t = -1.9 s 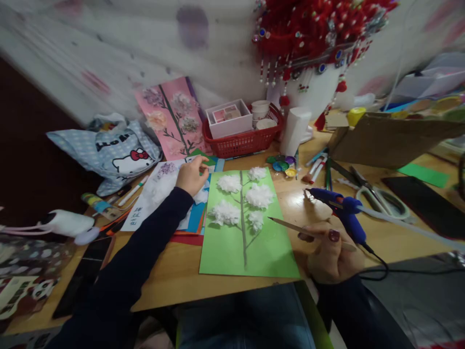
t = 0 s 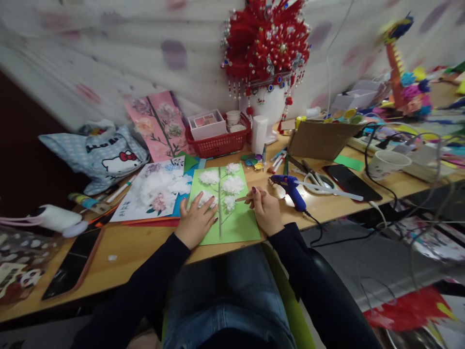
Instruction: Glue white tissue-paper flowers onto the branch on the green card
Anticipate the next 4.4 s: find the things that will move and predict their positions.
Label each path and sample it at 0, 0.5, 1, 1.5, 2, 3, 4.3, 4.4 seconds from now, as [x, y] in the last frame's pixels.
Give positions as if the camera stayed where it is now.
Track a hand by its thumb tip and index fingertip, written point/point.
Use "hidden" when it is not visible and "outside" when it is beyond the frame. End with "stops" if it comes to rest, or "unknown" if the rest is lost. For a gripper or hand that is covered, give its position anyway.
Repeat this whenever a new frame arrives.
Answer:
wooden pencil: [250, 197] [264, 197] [262, 196] [263, 197] [259, 199] stops
small white tissue-paper piece: hidden hidden hidden [166, 181] [201, 194] [237, 195] [232, 200] hidden
left hand: [213, 216]/[221, 210] [206, 212]/[212, 204] [170, 193]/[173, 182] [162, 184]/[166, 179] [199, 201]/[198, 192] [233, 200]/[236, 192] [220, 219]/[225, 209] [220, 220]/[224, 210]
right hand: [255, 190]/[249, 199] [278, 188]/[265, 194] [275, 190]/[262, 194] [276, 189]/[263, 194] [273, 190]/[260, 198] [270, 191]/[260, 198] stops

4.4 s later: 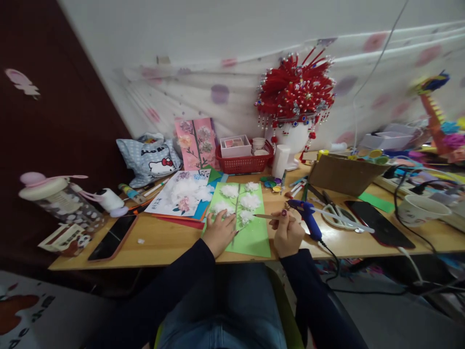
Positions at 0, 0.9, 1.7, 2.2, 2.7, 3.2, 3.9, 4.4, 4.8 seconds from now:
wooden pencil: [272, 217] [277, 216] [286, 214] [276, 212] [269, 214] [283, 214] stops
small white tissue-paper piece: hidden [200, 188] [254, 214] [253, 216] [248, 217] hidden hidden hidden hidden
left hand: [234, 231]/[239, 223] [197, 190]/[200, 186] [253, 212]/[254, 211] [235, 217]/[239, 213] [228, 226]/[233, 222] [215, 212]/[220, 208] [190, 190]/[190, 186] [192, 185]/[194, 187] [195, 181]/[192, 183]
right hand: [284, 213]/[273, 216] [290, 211]/[278, 215] [300, 211]/[284, 214] [286, 204]/[276, 213] [279, 204]/[271, 213] [301, 208]/[284, 213] stops

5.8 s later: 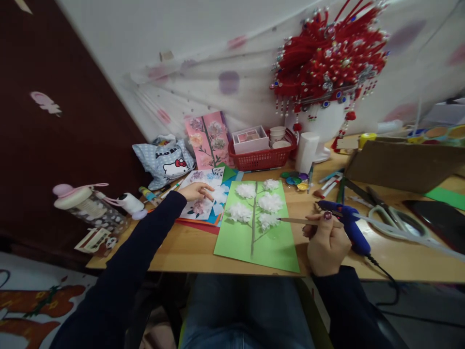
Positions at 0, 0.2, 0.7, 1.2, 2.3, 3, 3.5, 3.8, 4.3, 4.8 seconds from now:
wooden pencil: [309, 222] [309, 222] [309, 223] [310, 222] [307, 219] [302, 221] [295, 220] [308, 223] [301, 223] [295, 221]
small white tissue-paper piece: hidden hidden [217, 196] [209, 183] [286, 220] [276, 223] hidden hidden hidden hidden
left hand: [207, 198]/[214, 193] [210, 196]/[212, 192] [215, 195]/[216, 197] [206, 183]/[205, 184] [281, 221]/[280, 223] [244, 224]/[248, 215] [240, 234]/[245, 226] stops
right hand: [328, 215]/[307, 220] [329, 215]/[308, 220] [331, 216]/[309, 220] [331, 215]/[310, 220] [327, 215]/[307, 220] [317, 211]/[302, 220] [307, 210]/[296, 220] [330, 215]/[309, 220] [318, 213]/[302, 221] [303, 214]/[294, 220]

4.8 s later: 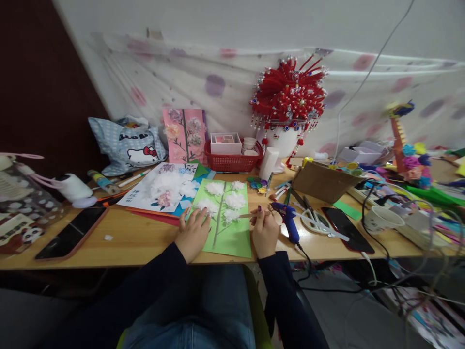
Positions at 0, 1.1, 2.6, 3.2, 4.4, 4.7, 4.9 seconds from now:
small white tissue-paper piece: hidden hidden [234, 230] [239, 222] [233, 218] [230, 218] hidden
left hand: [206, 226]/[211, 219] [174, 212]/[184, 208] [235, 227]/[234, 229] [237, 221]/[238, 222] [214, 224]/[218, 220] stops
right hand: [261, 209]/[253, 215] [277, 214]/[263, 217] [272, 212]/[258, 216] [270, 211]/[258, 216] [253, 215]/[247, 220] [249, 216]/[245, 220] [257, 216]/[250, 218]

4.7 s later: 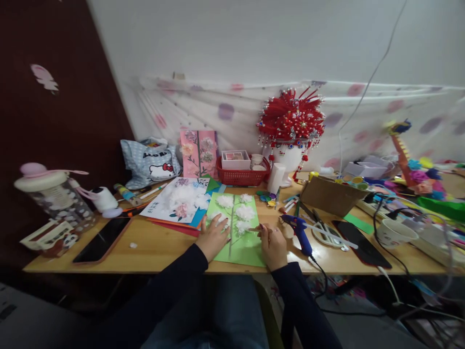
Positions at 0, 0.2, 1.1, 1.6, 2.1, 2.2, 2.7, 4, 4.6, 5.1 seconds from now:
wooden pencil: [258, 229] [262, 229] [274, 231] [275, 231] [272, 230] [271, 233] [265, 229] [266, 227] [258, 228] [268, 229]
small white tissue-paper piece: hidden hidden hidden hidden [212, 185] [215, 188] [238, 229] [245, 228] stops
left hand: [227, 236]/[231, 233] [226, 236]/[232, 233] [195, 195]/[197, 196] [200, 191]/[204, 191] [211, 183]/[209, 184] [215, 184]/[212, 185] [236, 223]/[235, 225] [236, 225]/[240, 219] [233, 240]/[235, 231] [229, 240]/[235, 233]
right hand: [262, 227]/[257, 231] [270, 226]/[262, 229] [287, 225]/[275, 230] [285, 224]/[274, 231] [281, 226]/[269, 235] [280, 226]/[268, 237] [276, 225]/[264, 230] [271, 224]/[262, 228] [259, 228]/[252, 230] [280, 225]/[268, 228]

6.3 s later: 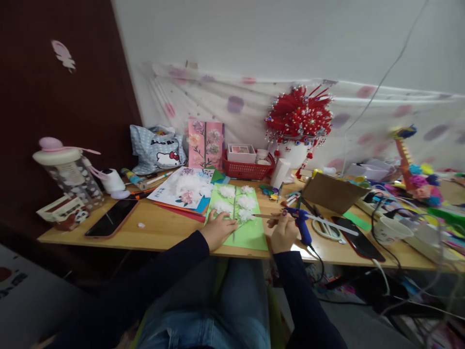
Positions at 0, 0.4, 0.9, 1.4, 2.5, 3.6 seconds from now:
wooden pencil: hidden [277, 216] hidden hidden [264, 220] [276, 223]
small white tissue-paper piece: hidden hidden hidden [217, 196] [246, 211] [248, 217]
left hand: [231, 230]/[239, 230] [195, 198]/[201, 199] [196, 191]/[195, 194] [214, 193]/[214, 196] [235, 226]/[239, 213] [193, 197]/[197, 194]

